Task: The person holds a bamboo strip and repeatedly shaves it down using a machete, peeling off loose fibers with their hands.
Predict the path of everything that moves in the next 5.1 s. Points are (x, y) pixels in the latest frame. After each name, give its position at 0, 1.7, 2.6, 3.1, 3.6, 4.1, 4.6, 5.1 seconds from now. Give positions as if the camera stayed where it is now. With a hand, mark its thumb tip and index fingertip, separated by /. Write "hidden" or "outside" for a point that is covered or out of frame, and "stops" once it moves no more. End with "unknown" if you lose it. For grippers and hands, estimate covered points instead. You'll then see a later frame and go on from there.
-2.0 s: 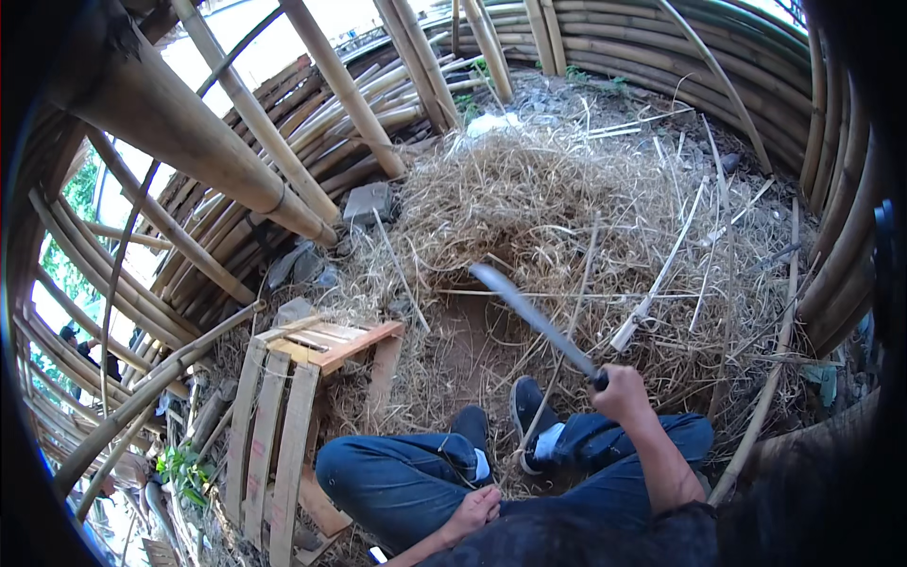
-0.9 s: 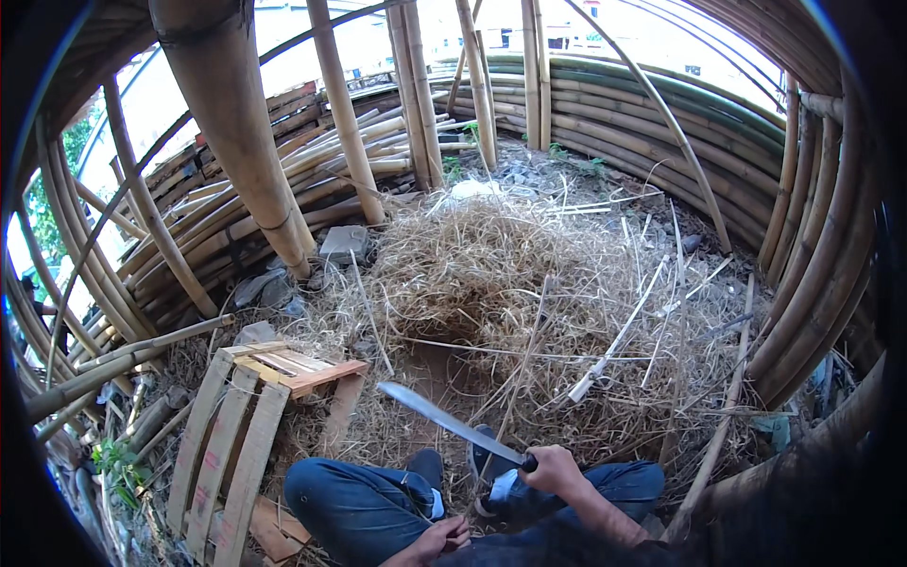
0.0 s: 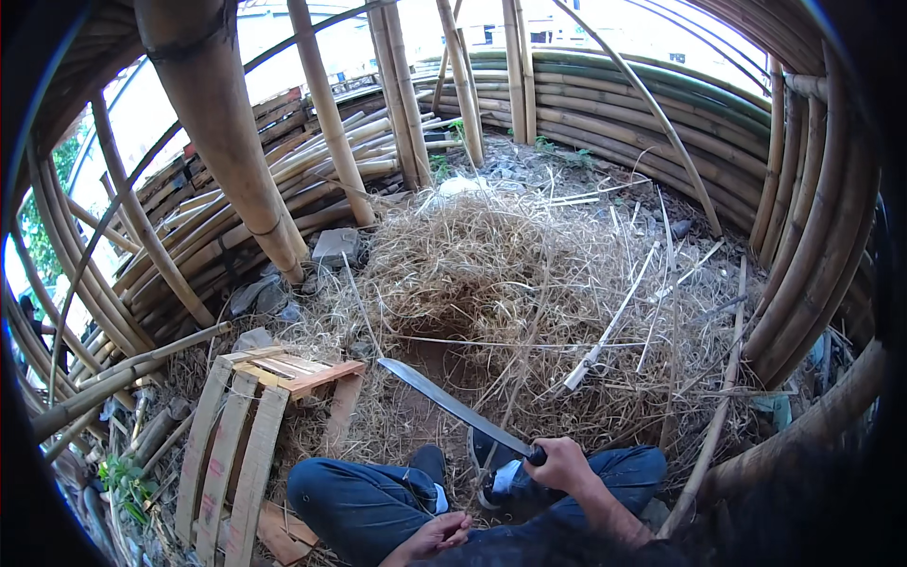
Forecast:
black-handled machete: (468, 415) (474, 453) (473, 436) (477, 439) (476, 445) (477, 437) (560, 394) (449, 464)
thin bamboo strip: (513, 397) (525, 434) (518, 437) (523, 441) (515, 439) (512, 437) (530, 435) (510, 448)
left hand: (460, 514)/(460, 528) (457, 526)/(452, 540) (458, 528)/(456, 541) (461, 533)/(458, 547) (454, 534)/(452, 548) (452, 531)/(451, 546) (444, 545)/(441, 556) (437, 544)/(436, 552)
right hand: (524, 465)/(535, 456) (528, 491)/(530, 485) (520, 476)/(523, 472) (532, 470)/(534, 461) (527, 483)/(529, 475) (529, 471)/(532, 464) (565, 437)/(572, 433) (503, 498)/(507, 490)

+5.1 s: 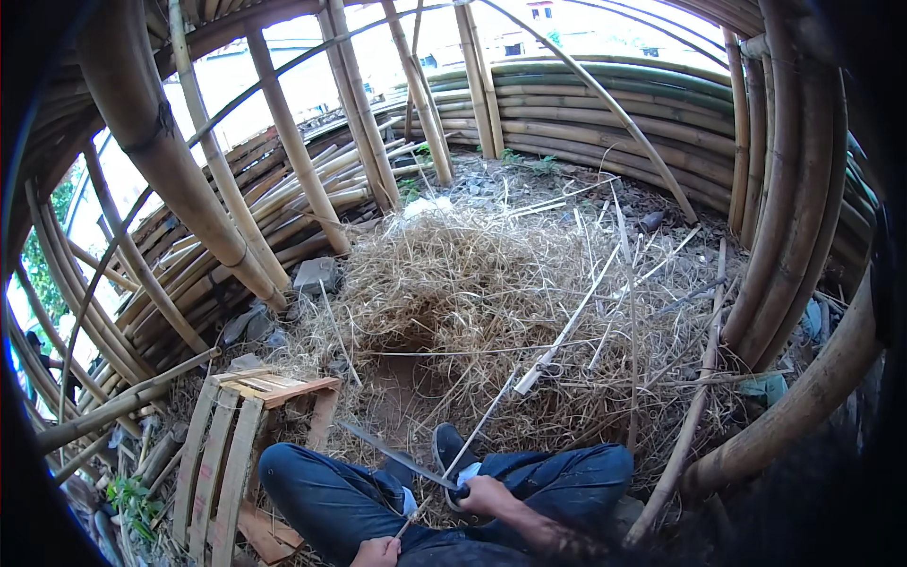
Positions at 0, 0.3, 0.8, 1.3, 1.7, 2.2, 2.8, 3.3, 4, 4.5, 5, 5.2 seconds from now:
black-handled machete: (410, 465) (409, 463) (450, 431) (401, 451) (452, 402) (439, 385) (436, 406) (436, 401) (500, 318) (451, 373) (478, 363) (416, 428)
thin bamboo strip: (465, 448) (460, 452) (455, 458) (411, 504) (422, 513) (437, 493) (455, 404) (477, 424) (472, 416) (468, 412) (471, 410) (471, 404)
left hand: (396, 539)/(398, 548) (396, 541)/(397, 548) (389, 548)/(391, 553) outside outside (378, 566)/outside (380, 545)/(376, 556) (382, 546)/(381, 548) stops
right hand: (462, 497)/(469, 491) (465, 495)/(472, 488) (491, 468)/(499, 461) (463, 481)/(472, 470) (507, 439)/(517, 434) (501, 435)/(512, 429) (511, 434)/(520, 426) (514, 416)/(526, 409) (549, 371)/(560, 371) (523, 397)/(534, 390) (530, 417)/(539, 414) (485, 459)/(497, 453)

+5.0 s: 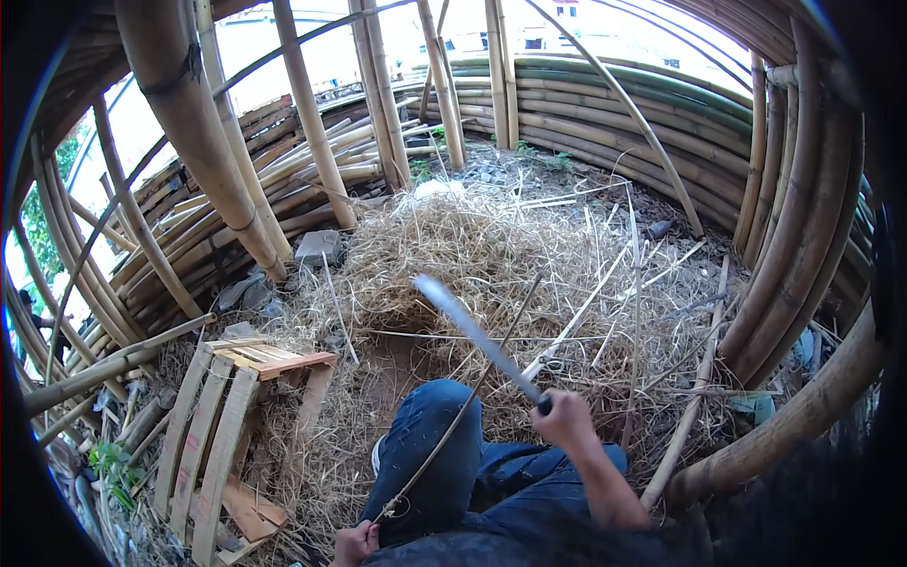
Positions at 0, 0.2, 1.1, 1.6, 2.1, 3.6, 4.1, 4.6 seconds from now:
black-handled machete: (489, 349) (420, 410) (496, 338) (472, 343) (425, 397) (518, 362) (527, 351) (511, 360)
thin bamboo strip: (473, 395) (474, 390) (473, 398) (470, 396) (443, 385) (475, 422) stops
left hand: (378, 526)/(376, 528) (379, 526)/(373, 532) (378, 524)/(377, 528) (382, 523)/(374, 532) (378, 521)/(377, 522) (365, 542)/(356, 551) stops
right hand: (537, 408)/(544, 405) (489, 447)/(500, 442) (538, 400)/(550, 398) (527, 391)/(535, 388) (493, 423)/(505, 417) (571, 415)/(581, 413) (576, 407)/(586, 405) (573, 407)/(584, 404)

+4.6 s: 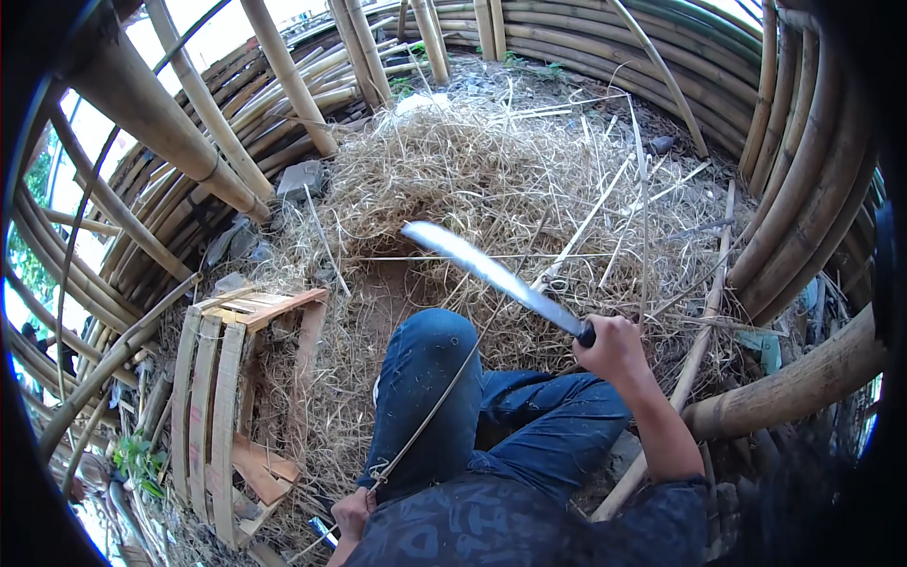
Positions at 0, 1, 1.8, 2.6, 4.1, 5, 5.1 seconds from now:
black-handled machete: (510, 283) (524, 280) (604, 314) (536, 271) (529, 277) (555, 250) (549, 263)
thin bamboo strip: (475, 347) (469, 344) (484, 367) (502, 360) (502, 367) stops
right hand: (581, 337)/(593, 334) (596, 318)/(608, 313) (595, 366)/(582, 387) (586, 328)/(611, 342) (578, 319)/(603, 328) (588, 303)/(608, 320) (587, 314)/(608, 327)

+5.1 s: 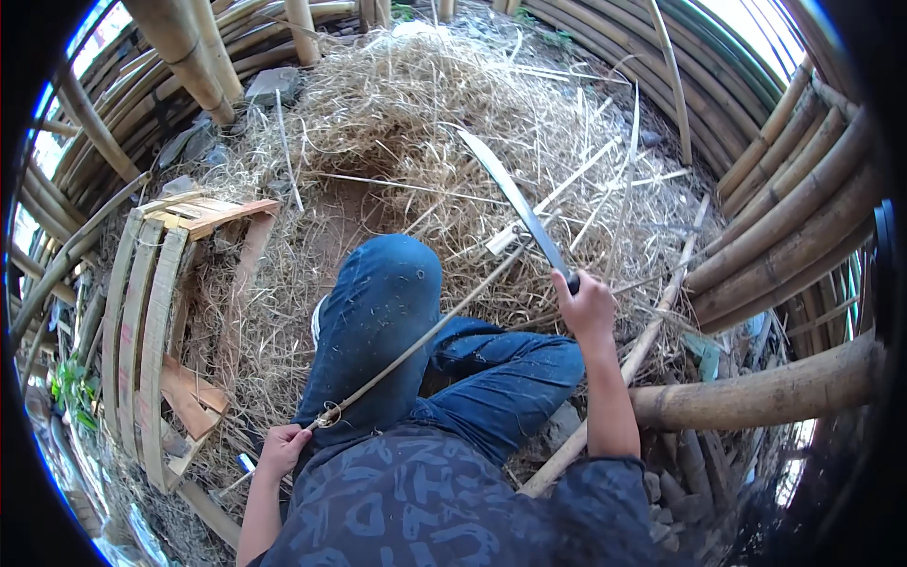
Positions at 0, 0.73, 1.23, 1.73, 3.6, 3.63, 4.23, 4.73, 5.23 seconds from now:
black-handled machete: (527, 214) (570, 294) (548, 287) (557, 286) (554, 288) (560, 288) (469, 213) (375, 211) (382, 216)
thin bamboo strip: (453, 312) (452, 301) (425, 221) (420, 184) (443, 180) (433, 205) (466, 269) (441, 298) (440, 280)
left hand: (310, 432)/(300, 447) (305, 428)/(303, 444) (334, 368)/(334, 396) (333, 349)/(331, 384) (335, 363)/(332, 386) (335, 367)/(331, 387) (335, 389)/(328, 410) (348, 389)/(341, 407) (347, 384)/(338, 403)
right hand: (557, 274)/(573, 293) (558, 312)/(557, 337) (541, 320)/(547, 332) (555, 320)/(558, 332) (550, 329)/(543, 343) (554, 329)/(541, 345) (491, 303)/(492, 313) (429, 308)/(448, 305) (429, 301)/(447, 296)

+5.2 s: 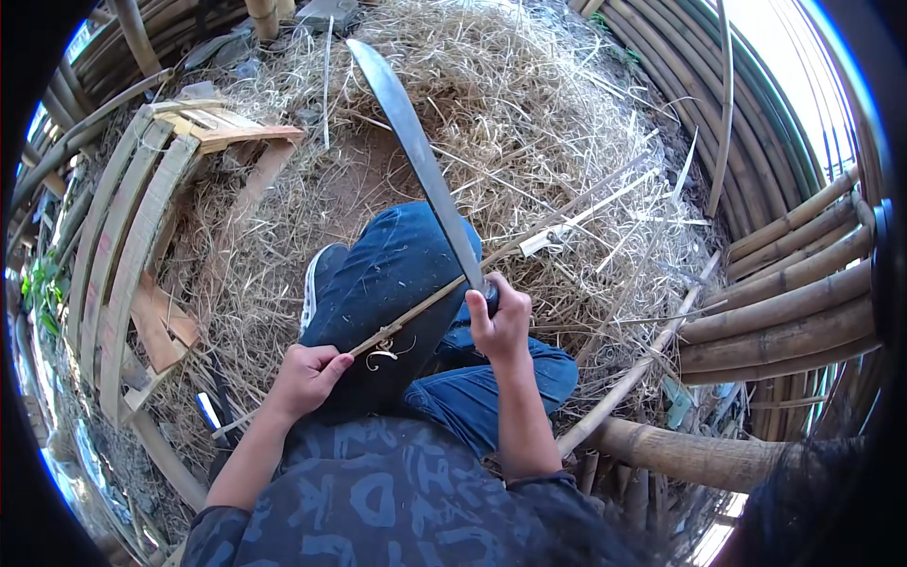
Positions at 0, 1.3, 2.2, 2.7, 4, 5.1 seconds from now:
black-handled machete: (432, 184) (422, 182) (533, 143) (552, 160) (505, 161) (504, 173)
thin bamboo strip: (475, 269) (443, 253) (451, 253) (453, 249) (442, 229) (446, 236)
left hand: (348, 356)/(332, 375) (327, 389)/(313, 414) (314, 391)/(296, 414) (313, 391)/(298, 415) (311, 376)/(290, 403) (309, 378)/(288, 403)
right hand: (462, 290)/(476, 287) (467, 257)/(479, 249) (554, 207)/(540, 221) (519, 225)/(532, 228) (503, 246)/(509, 241) (505, 254)/(508, 249)

